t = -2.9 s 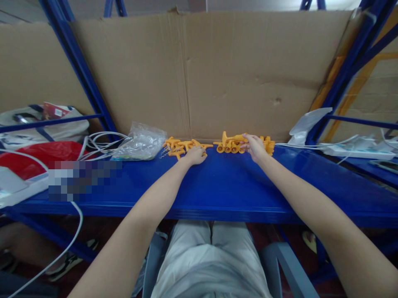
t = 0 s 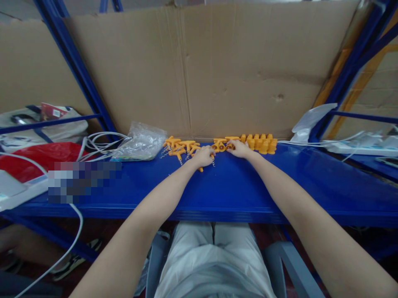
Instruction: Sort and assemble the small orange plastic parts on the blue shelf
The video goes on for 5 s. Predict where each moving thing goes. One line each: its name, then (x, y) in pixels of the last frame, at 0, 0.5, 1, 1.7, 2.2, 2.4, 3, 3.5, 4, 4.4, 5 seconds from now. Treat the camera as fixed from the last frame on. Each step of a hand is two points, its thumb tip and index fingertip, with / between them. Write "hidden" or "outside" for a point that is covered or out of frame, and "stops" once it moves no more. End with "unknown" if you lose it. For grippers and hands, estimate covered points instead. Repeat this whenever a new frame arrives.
left hand: (209, 156)/(215, 156) (210, 158)/(216, 160) (210, 152)/(208, 144) (213, 151)/(213, 143) (209, 149)/(212, 146) (208, 148)/(211, 146) (207, 147)/(209, 147) (206, 151)/(214, 143) (208, 159)/(216, 158) (209, 157)/(217, 155) (212, 156)/(216, 154)
right hand: (228, 148)/(225, 145) (228, 147)/(224, 143) (240, 142)/(236, 141) (228, 147)/(228, 140) (222, 148)/(217, 145) (220, 148)/(216, 145) (222, 146)/(218, 146) (235, 137)/(229, 135) (251, 148)/(247, 142) (250, 148)/(246, 142) (248, 146)/(246, 143)

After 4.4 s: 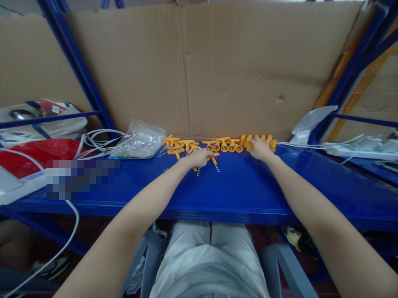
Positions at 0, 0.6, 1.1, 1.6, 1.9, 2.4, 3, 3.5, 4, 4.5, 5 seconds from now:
orange T-handle corkscrew: (213, 160) (217, 158) (216, 158) (214, 156) (214, 156) (213, 157) (212, 154) (213, 150) stops
orange plastic sleeve: (249, 146) (249, 149) (238, 155) (238, 156) (237, 156) (236, 156) (231, 153) (233, 150) (230, 149) (229, 148) (228, 147)
left hand: (208, 157)/(215, 155) (211, 156)/(215, 154) (210, 160)/(213, 157) (209, 157)/(209, 155) (208, 157)/(210, 155) (207, 156)/(210, 157) (210, 153)/(213, 154) (213, 153)/(215, 148) stops
right hand: (249, 148)/(245, 143) (247, 146)/(245, 143) (235, 157)/(236, 156) (240, 156)/(236, 156) (236, 159)/(235, 157) (234, 158)/(234, 154) (232, 155)/(227, 151) (233, 152)/(227, 148) (230, 152)/(226, 147) (228, 152)/(225, 143) (229, 145)/(231, 149)

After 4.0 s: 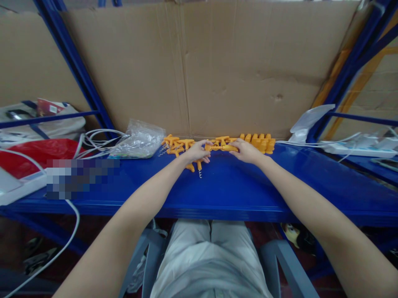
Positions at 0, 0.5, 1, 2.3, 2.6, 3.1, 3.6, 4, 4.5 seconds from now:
orange T-handle corkscrew: (211, 148) (211, 148) (211, 147) (210, 146) (211, 146) (211, 146) (210, 144) (206, 132) (203, 141)
orange plastic sleeve: (229, 148) (228, 147) (227, 146) (226, 146) (226, 146) (226, 146) (226, 144) (221, 129) (207, 147)
left hand: (211, 154)/(212, 146) (210, 155)/(212, 147) (211, 151)/(211, 146) (210, 149)/(211, 146) (210, 148)/(211, 146) (210, 148)/(211, 146) (209, 147)/(210, 142) (199, 145)/(199, 141) (197, 152)/(197, 150)
right hand: (229, 151)/(225, 146) (227, 151)/(224, 142) (228, 143)/(230, 148) (228, 149)/(228, 142) (228, 147)/(227, 145) (227, 144)/(227, 147) (228, 142)/(228, 143) (219, 131)/(220, 126) (205, 143)/(203, 140)

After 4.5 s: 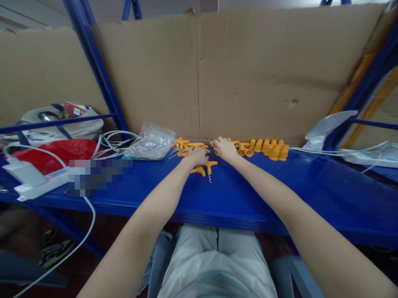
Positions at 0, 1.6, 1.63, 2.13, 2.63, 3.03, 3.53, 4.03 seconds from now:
orange T-handle corkscrew: (209, 167) (218, 161) (218, 161) (215, 149) (219, 151) stops
orange plastic sleeve: (275, 151) (270, 150) (271, 150) (274, 154) (265, 157) (251, 155) (248, 155) (244, 155)
left hand: (207, 156)/(206, 154) (211, 160)/(215, 160) (211, 160)/(215, 160) (214, 152)/(217, 151) (217, 152)/(221, 151) (217, 153)/(220, 152) (217, 153)/(220, 152) (214, 152)/(217, 153)
right hand: (215, 147)/(213, 144) (266, 144)/(261, 139) (266, 144)/(261, 139) (273, 151)/(269, 146) (260, 158)/(264, 155) (248, 159)/(242, 153) (243, 158)/(235, 151) (240, 158)/(237, 152)

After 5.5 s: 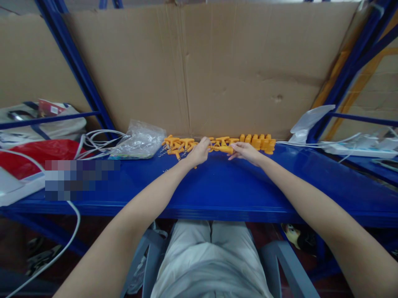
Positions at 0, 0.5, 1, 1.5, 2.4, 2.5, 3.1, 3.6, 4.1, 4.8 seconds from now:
orange T-handle corkscrew: (212, 148) (213, 147) (213, 146) (213, 146) (213, 147) (213, 147) (214, 146) (214, 141) (230, 133) (213, 131)
orange plastic sleeve: (226, 150) (226, 147) (226, 146) (227, 146) (227, 147) (227, 147) (228, 146) (229, 142) (240, 136) (219, 137)
orange T-handle corkscrew: (195, 167) (195, 167) (195, 167) (195, 167) (195, 167) (195, 167) (195, 167) (195, 167) (192, 164) (204, 163)
left hand: (208, 149)/(211, 148) (209, 148)/(212, 146) (209, 147)/(212, 145) (209, 147)/(213, 146) (210, 146)/(214, 146) (211, 147)/(214, 146) (210, 147)/(214, 146) (210, 145)/(216, 140) (193, 160)/(192, 165) (209, 159)/(213, 161)
right hand: (227, 144)/(227, 149) (228, 142)/(230, 146) (227, 146)/(230, 144) (227, 141)/(230, 148) (229, 147)/(231, 149) (229, 145)/(232, 150) (231, 138)/(230, 148) (229, 145)/(231, 141) (239, 139)/(234, 133) (220, 136)/(214, 133)

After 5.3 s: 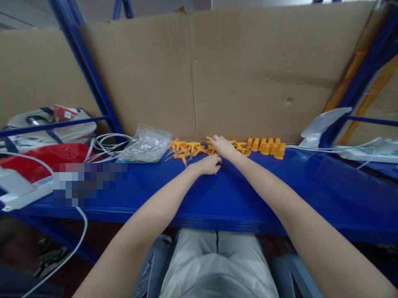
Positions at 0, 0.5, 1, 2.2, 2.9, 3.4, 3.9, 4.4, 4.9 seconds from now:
orange T-handle corkscrew: (215, 167) (215, 168) (215, 168) (217, 162) (219, 161) (219, 158) (218, 157) stops
orange plastic sleeve: (266, 149) (266, 149) (266, 149) (265, 148) (259, 147) (248, 153) (244, 154) (239, 154) (236, 154)
left hand: (217, 166)/(221, 167) (217, 166)/(220, 167) (217, 163)/(221, 165) (211, 162)/(214, 156) (212, 162)/(215, 160) (212, 159)/(216, 155) (211, 159)/(215, 155) (217, 157)/(218, 152) (215, 158)/(217, 151)
right hand: (214, 144)/(209, 142) (214, 145)/(209, 144) (218, 143)/(210, 138) (264, 152)/(262, 143) (254, 148)/(255, 145) (242, 158)/(243, 154) (238, 160)/(236, 156) (235, 158)/(231, 155) (235, 158)/(230, 150)

